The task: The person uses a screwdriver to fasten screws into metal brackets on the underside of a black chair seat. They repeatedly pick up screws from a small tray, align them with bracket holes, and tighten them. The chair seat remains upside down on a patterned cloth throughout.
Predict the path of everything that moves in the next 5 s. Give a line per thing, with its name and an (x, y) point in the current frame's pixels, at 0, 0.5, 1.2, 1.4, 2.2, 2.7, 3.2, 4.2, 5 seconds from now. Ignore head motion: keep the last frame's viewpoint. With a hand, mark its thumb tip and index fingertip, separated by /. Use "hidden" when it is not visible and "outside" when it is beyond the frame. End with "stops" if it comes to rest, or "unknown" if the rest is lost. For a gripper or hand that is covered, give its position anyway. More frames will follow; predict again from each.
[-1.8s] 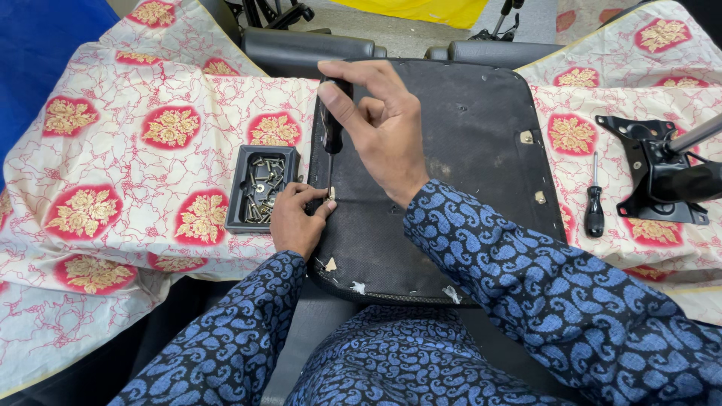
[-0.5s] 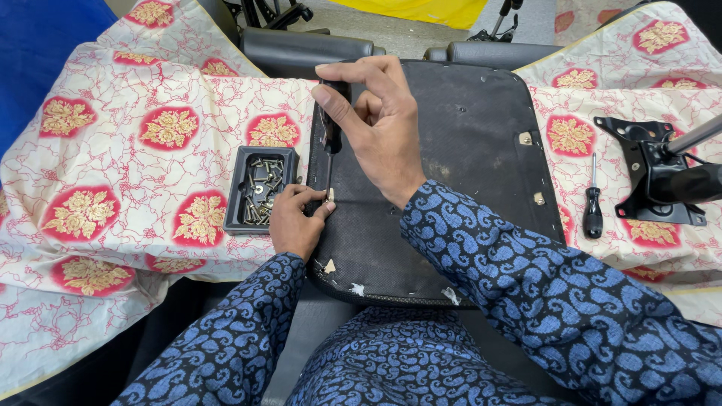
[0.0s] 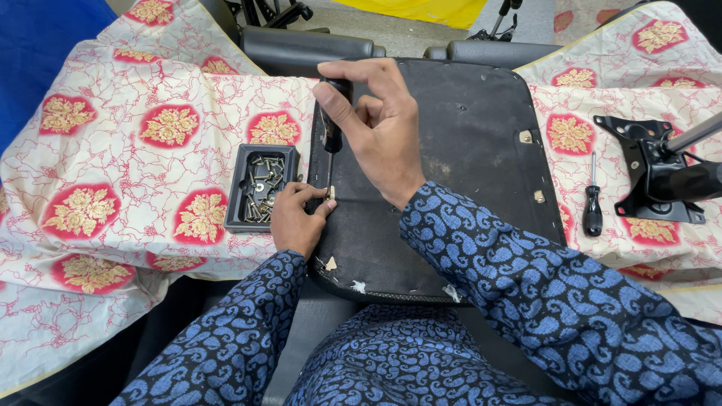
right hand: (326, 92)/(323, 71) (340, 84)/(329, 64) (324, 87)/(318, 61) (344, 92)/(325, 72) (323, 96)/(318, 63) (327, 92)/(319, 62) (323, 91)/(318, 57) (324, 92)/(323, 61) (345, 89)/(330, 71)

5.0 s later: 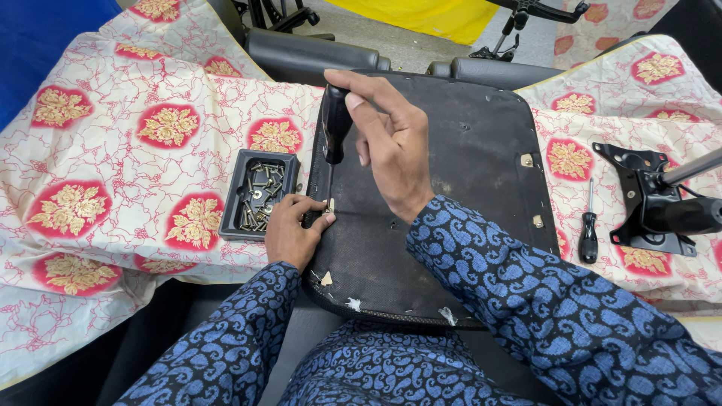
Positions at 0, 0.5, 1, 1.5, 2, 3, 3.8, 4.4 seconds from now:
right hand: (347, 104)/(333, 85) (347, 98)/(333, 74) (342, 100)/(327, 78) (349, 102)/(335, 80) (345, 98)/(329, 72) (352, 95)/(342, 70) (332, 102)/(328, 76) (338, 107)/(328, 81)

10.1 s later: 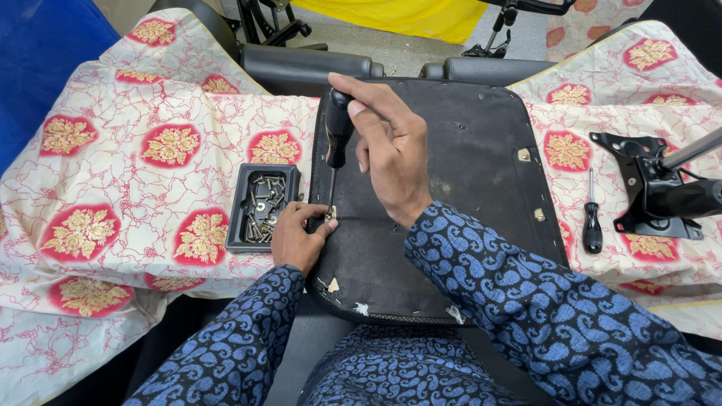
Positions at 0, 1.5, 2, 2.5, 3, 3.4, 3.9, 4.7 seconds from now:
right hand: (349, 106)/(336, 85) (335, 102)/(333, 85) (335, 104)/(328, 84) (342, 105)/(331, 86) (339, 107)/(328, 88) (339, 105)/(330, 86) (332, 105)/(329, 81) (325, 106)/(322, 82)

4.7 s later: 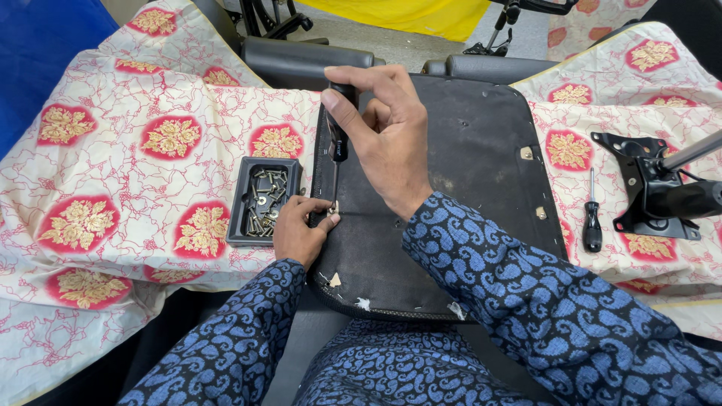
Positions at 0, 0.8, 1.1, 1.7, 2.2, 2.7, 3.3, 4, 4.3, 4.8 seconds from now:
right hand: (329, 98)/(327, 74) (334, 95)/(332, 74) (345, 94)/(336, 69) (338, 90)/(332, 77) (339, 93)/(337, 74) (348, 91)/(342, 73) (343, 93)/(343, 71) (347, 93)/(336, 75) (349, 94)/(340, 71) (357, 98)/(346, 75)

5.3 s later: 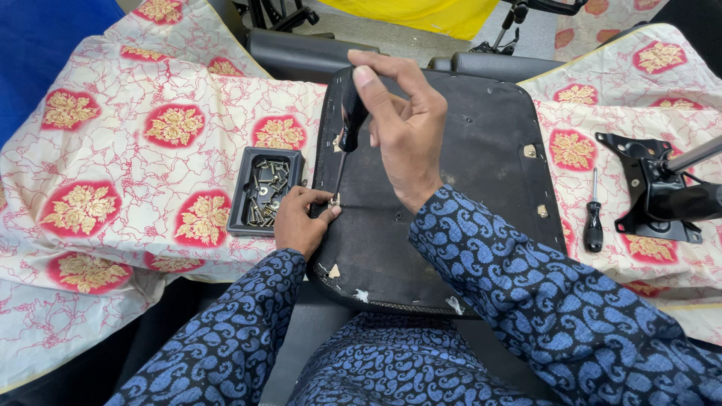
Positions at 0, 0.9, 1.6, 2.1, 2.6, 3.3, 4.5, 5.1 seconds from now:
right hand: (359, 78)/(355, 60) (361, 78)/(346, 59) (337, 74)/(336, 57) (336, 76)/(334, 55) (339, 77)/(340, 56) (348, 81)/(340, 64) (344, 83)/(340, 63) (337, 85)/(343, 65)

